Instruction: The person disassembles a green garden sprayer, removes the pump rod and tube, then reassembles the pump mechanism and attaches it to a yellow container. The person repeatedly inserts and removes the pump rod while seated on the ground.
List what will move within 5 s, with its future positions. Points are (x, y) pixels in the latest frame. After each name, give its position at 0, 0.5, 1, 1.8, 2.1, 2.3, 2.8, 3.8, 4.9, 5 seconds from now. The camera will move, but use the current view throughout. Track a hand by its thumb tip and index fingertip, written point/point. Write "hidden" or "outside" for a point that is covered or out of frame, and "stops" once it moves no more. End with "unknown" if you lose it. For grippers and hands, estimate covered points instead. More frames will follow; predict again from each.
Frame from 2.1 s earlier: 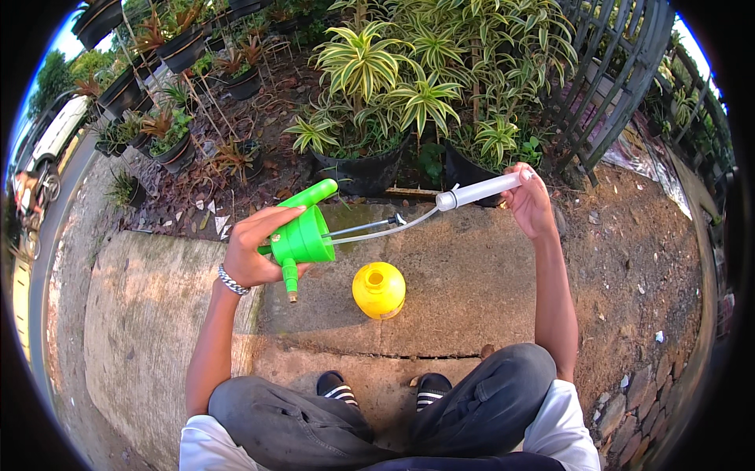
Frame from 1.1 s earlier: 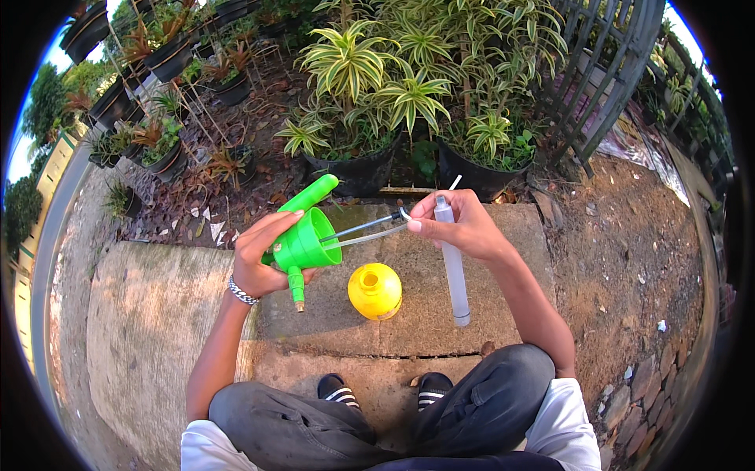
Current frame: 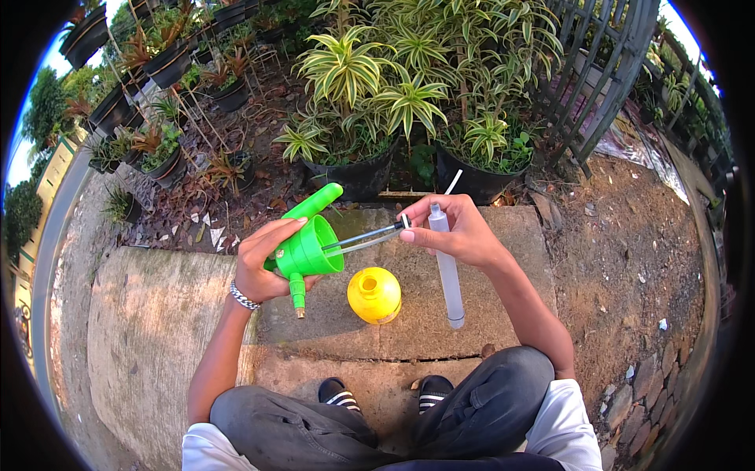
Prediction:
green sprayer head with pump rod and hose: (309, 248) (308, 250) (311, 255) (318, 266) (319, 266) (319, 266) (317, 263) (317, 265) (321, 273) (321, 272)
translucent white pump cylinder: (447, 267) (449, 268) (454, 268) (484, 208) (478, 212) (480, 214) (498, 212) (498, 219) (506, 226) (504, 226)
left hand: (317, 275)/(303, 221) (316, 277)/(302, 222) (319, 279)/(308, 225) (313, 298)/(317, 239) (312, 299)/(317, 239) (314, 298)/(318, 239) (316, 298)/(313, 231) (322, 300)/(318, 233) (320, 309)/(321, 241) (320, 309)/(321, 240)
right hand: (402, 236)/(402, 223) (405, 233)/(402, 220) (407, 241)/(405, 224) (557, 148)/(534, 158) (557, 153)/(535, 160) (561, 156)/(539, 158) (459, 240)/(451, 211) (427, 256)/(424, 235) (430, 266)/(430, 249) (429, 264)/(429, 249)

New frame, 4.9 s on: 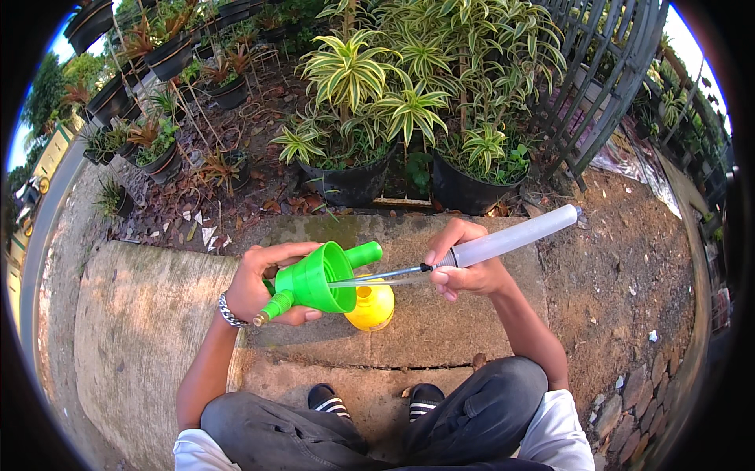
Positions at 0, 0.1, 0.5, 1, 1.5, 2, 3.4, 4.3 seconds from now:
green sprayer head with pump rod and hose: (319, 279) (319, 279) (318, 278) (321, 281) (324, 278) (322, 279) (325, 276) (300, 268)
translucent white pump cylinder: (508, 238) (506, 238) (504, 231) (510, 221) (497, 238) (491, 238) (449, 240) (421, 244)
left hand: (316, 316)/(320, 246) (316, 316)/(320, 246) (319, 317)/(321, 246) (323, 320)/(326, 247) (326, 317)/(327, 243) (322, 317)/(323, 245) (330, 313)/(326, 243) (290, 299)/(300, 239)
right hand: (431, 276)/(432, 258) (430, 274)/(430, 259) (427, 259)/(426, 250) (434, 240)/(428, 252) (450, 237)/(399, 253) (429, 247)/(382, 258) (429, 224)/(426, 240) (457, 238)/(448, 216)

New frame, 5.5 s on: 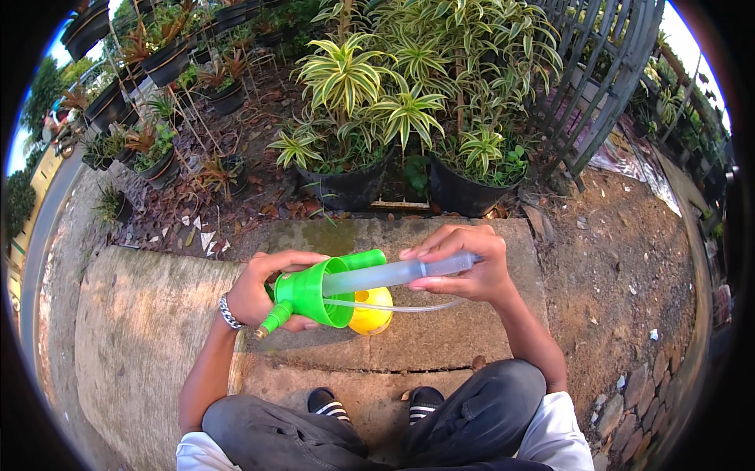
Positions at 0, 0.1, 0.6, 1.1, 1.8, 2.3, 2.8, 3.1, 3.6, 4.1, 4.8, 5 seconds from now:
green sprayer head with pump rod and hose: (313, 292) (312, 291) (313, 289) (305, 286) (301, 286) (302, 290) (285, 288) (296, 293) (297, 289) (296, 292) (293, 288) (290, 286)
translucent white pump cylinder: (398, 273) (397, 275) (391, 275) (386, 278) (385, 277) (383, 280) stops
left hand: (317, 326)/(324, 256) (316, 325)/(322, 255) (315, 324)/(326, 251) (303, 321)/(316, 253) (305, 325)/(315, 252) (304, 325)/(317, 259) (281, 327)/(291, 259) (296, 326)/(307, 262) (296, 323)/(310, 263) (296, 324)/(309, 266) (291, 319)/(301, 262) (285, 319)/(296, 264)
right hand: (413, 285)/(422, 262) (410, 290)/(417, 267) (413, 289)/(408, 262) (419, 289)/(414, 263) (416, 296)/(410, 263) (413, 299)/(406, 267) (422, 293)/(414, 264) (413, 302)/(407, 270) (408, 300)/(402, 270) (416, 299)/(411, 269) stops

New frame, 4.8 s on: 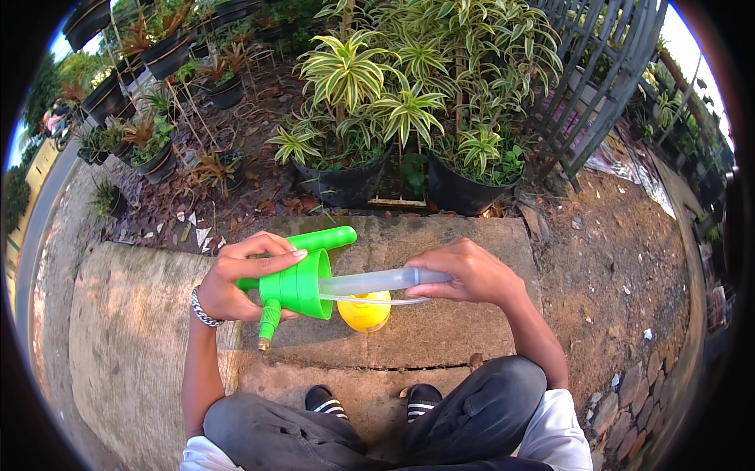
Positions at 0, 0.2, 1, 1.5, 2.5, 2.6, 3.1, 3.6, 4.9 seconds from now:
translucent white pump cylinder: (379, 280) (382, 277) (385, 274) (394, 276) (382, 287) (382, 286) (390, 281) (378, 283) (391, 279)
left hand: (294, 315)/(305, 258) (287, 316)/(300, 259) (303, 315)/(318, 262) (285, 316)/(295, 260) (290, 327)/(304, 273) (286, 326)/(302, 273) (286, 325)/(301, 270) (292, 312)/(302, 263) (292, 319)/(303, 271)
right hand: (415, 296)/(409, 266) (419, 292)/(413, 263) (413, 292)/(413, 266) (428, 293)/(429, 266) (414, 304)/(416, 276) (418, 303)/(420, 274) (423, 298)/(426, 273) (408, 301)/(414, 275) (426, 299)/(425, 273)

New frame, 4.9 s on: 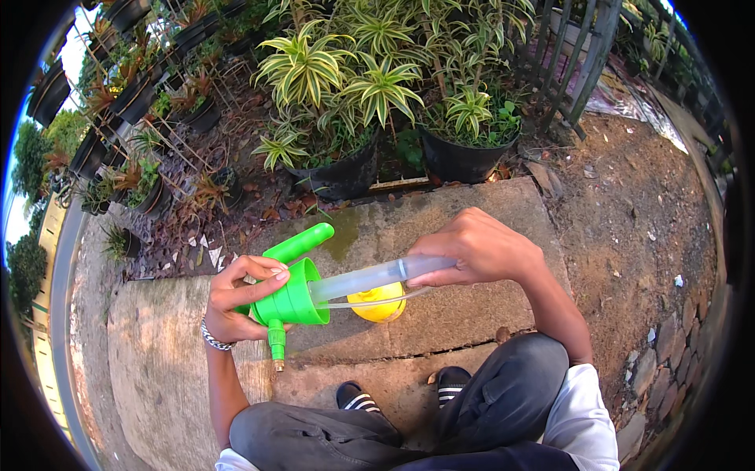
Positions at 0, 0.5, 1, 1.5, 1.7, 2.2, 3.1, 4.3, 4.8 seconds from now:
green sprayer head with pump rod and hose: (290, 294) (284, 295) (297, 299) (286, 301) (292, 299) (292, 300) (285, 309) (309, 303) (337, 262)
translucent white pump cylinder: (379, 274) (377, 281) (374, 282) (379, 281) (374, 282) (368, 285) (354, 302) (365, 289) (383, 293)
left hand: (292, 328)/(289, 281) (291, 328)/(284, 285) (300, 330)/(294, 287) (288, 334)/(280, 290) (292, 333)/(286, 288) (294, 333)/(279, 284) (288, 342)/(279, 298) (302, 335)/(302, 291) (289, 305)/(226, 219)
right hand: (417, 290)/(417, 262) (413, 294)/(417, 268) (407, 295)/(416, 267) (417, 290)/(424, 263) (408, 294)/(418, 266) (407, 296)/(410, 267) (374, 316)/(390, 285) (362, 305)/(369, 280) (372, 283)/(359, 283)

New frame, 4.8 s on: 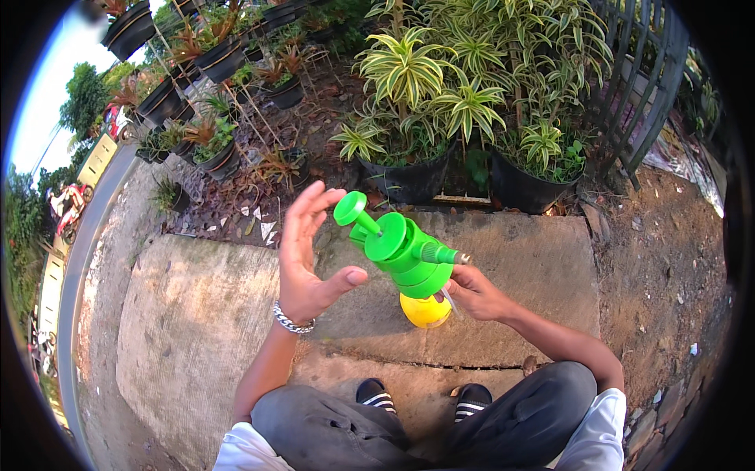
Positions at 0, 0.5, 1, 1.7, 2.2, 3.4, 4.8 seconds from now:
left hand: (376, 282)/(324, 189) (417, 268)/(400, 222) (409, 258)/(388, 223) (395, 238)/(390, 223) (385, 240)/(386, 225) (378, 237)/(374, 227) (372, 239)/(372, 230)
right hand: (439, 283)/(424, 281) (441, 287)/(425, 295) (442, 286)/(427, 301) (443, 284)/(426, 298) (438, 287)/(421, 287) (439, 291)/(422, 301) (441, 295)/(423, 303)

